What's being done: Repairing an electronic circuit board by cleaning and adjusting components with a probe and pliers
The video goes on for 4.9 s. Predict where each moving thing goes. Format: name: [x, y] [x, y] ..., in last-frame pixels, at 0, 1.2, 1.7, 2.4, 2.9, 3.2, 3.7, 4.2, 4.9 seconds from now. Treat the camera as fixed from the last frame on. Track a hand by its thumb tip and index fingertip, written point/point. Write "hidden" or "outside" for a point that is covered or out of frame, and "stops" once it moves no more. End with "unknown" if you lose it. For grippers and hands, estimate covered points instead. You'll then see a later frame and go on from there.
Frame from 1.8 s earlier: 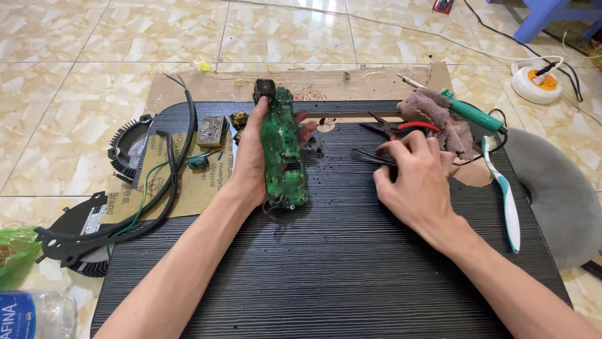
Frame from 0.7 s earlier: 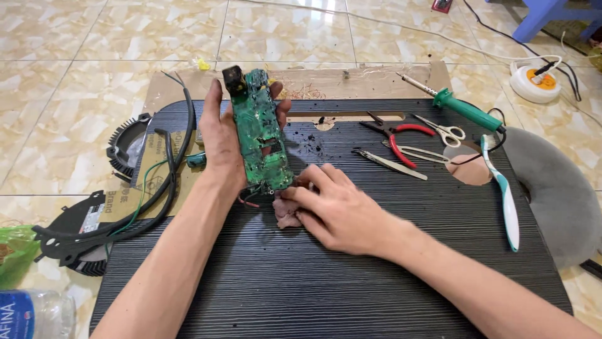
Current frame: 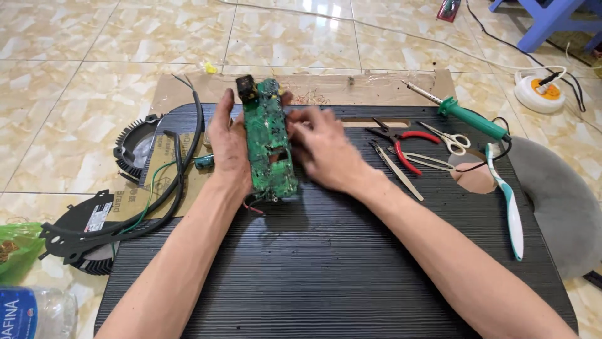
green circuit board: [268, 141] [295, 159] [309, 175] [306, 175] [319, 171] [322, 171] [324, 173] [325, 172] [319, 173]
pinkish cleaning rag: [299, 151] [424, 125] stops
metal tweezers: [397, 171] [394, 164] [366, 142] [362, 131] [373, 147] [362, 141] [353, 137] [345, 134] [340, 134]
left hand: [226, 95]/[273, 93] [278, 103]/[312, 111] [301, 112]/[334, 121] [301, 118]/[332, 125] [325, 124]/[318, 106] [338, 142]/[319, 106] [340, 144]/[320, 108] [340, 143]/[322, 112] [335, 146]/[325, 112]
right hand: [297, 150]/[289, 135] [385, 170]/[401, 161] [364, 137]/[358, 124] [362, 141]/[360, 119] [380, 154]/[368, 133] [357, 143]/[353, 126] [346, 137]/[342, 128] [348, 140]/[345, 137] [343, 138]/[344, 139]

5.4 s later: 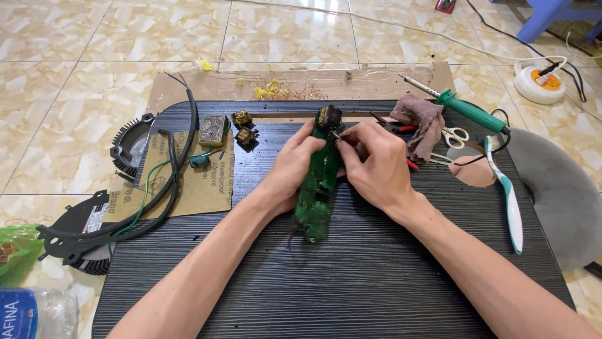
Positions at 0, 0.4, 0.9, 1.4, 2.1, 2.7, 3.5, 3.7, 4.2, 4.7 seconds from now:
left hand: [325, 141]/[328, 119] [336, 156]/[330, 128] [341, 158]/[323, 126] [341, 157]/[323, 128] [334, 158]/[323, 129] [341, 161]/[330, 132] [339, 159]/[324, 129] [339, 157]/[321, 128] [330, 163]/[321, 136] [336, 160]/[332, 131]
right hand: [343, 139]/[342, 136] [338, 141]/[339, 139] [337, 146]/[341, 147] [345, 146]/[355, 152] [344, 146]/[351, 153] [341, 148]/[349, 150] [337, 147]/[346, 148] [341, 148]/[343, 151] [345, 148]/[347, 160] [340, 149]/[341, 154]

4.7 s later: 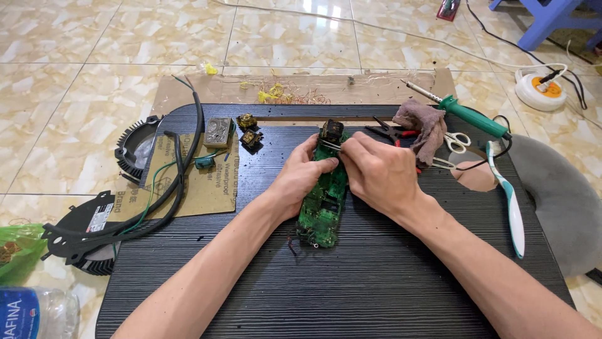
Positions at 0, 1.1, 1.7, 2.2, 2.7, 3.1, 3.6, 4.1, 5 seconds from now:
left hand: [339, 162]/[336, 134] [339, 161]/[334, 134] [341, 161]/[329, 136] [349, 162]/[326, 132] [336, 158]/[322, 131] [337, 164]/[325, 129] [341, 169]/[333, 134] [344, 169]/[335, 131] [339, 171]/[337, 136]
right hand: [343, 152]/[345, 156] [342, 153]/[342, 150] [346, 151]/[348, 150] [346, 153]/[348, 151] [347, 148]/[348, 141] [347, 148]/[342, 141] [346, 148]/[343, 139] [345, 147]/[343, 141] [338, 150]/[341, 146]

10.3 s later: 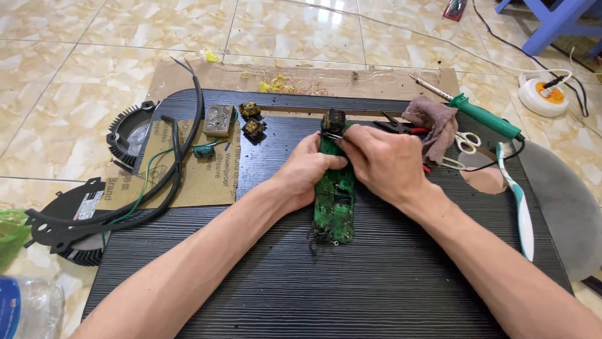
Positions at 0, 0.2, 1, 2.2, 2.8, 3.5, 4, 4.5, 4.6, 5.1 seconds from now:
metal tweezers: [336, 137] [336, 137] [340, 135] [341, 133] [344, 134] [341, 136] [342, 139] [379, 113] [375, 120] [376, 127]
left hand: [348, 169]/[346, 147] [345, 168]/[344, 148] [348, 168]/[348, 150] [350, 167]/[350, 145] [349, 168]/[350, 147] [349, 167]/[351, 145] [347, 168]/[350, 147] [343, 160]/[341, 125] [342, 160]/[341, 124] [347, 163]/[345, 127]
right hand: [344, 142]/[347, 142] [343, 145]/[347, 146] [344, 140]/[348, 141] [347, 133]/[354, 133] [349, 136]/[354, 136] [347, 139]/[353, 140] [349, 141]/[352, 145] [379, 116]/[388, 114] [371, 124]/[382, 118] [375, 138]/[378, 128]

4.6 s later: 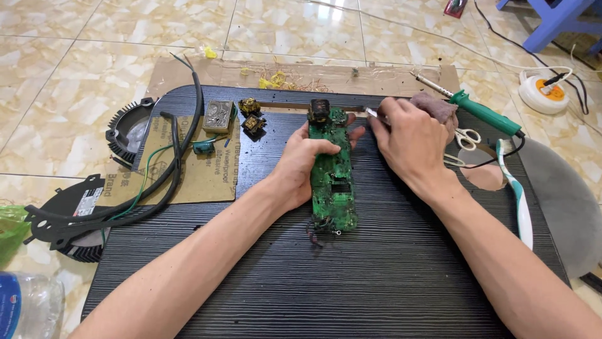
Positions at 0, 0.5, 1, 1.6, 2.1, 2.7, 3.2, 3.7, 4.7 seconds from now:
green circuit board: [331, 169] [334, 174] [331, 171] [329, 168] [315, 169] [320, 167] [321, 175] stops
metal tweezers: [375, 115] [376, 122] [380, 114] [391, 126] [373, 155] stops
red-handled pliers: [403, 124] [403, 124] [403, 124] [403, 124] [403, 124] [401, 120] [376, 127] [378, 129] [367, 127]
left hand: [342, 156]/[341, 120] [346, 159]/[345, 123] [340, 144]/[335, 107] [337, 133]/[324, 103] [350, 158]/[317, 110] [350, 136]/[330, 119] [346, 124]/[342, 123] [343, 132]/[339, 123] [354, 140]/[341, 123]
right hand: [371, 120]/[382, 115] [375, 134]/[377, 124] [383, 128]/[374, 112] [384, 134]/[376, 121] [383, 151]/[380, 139] [392, 128]/[388, 114] [367, 142]/[368, 114] [372, 148]/[387, 155] [375, 156]/[371, 134]

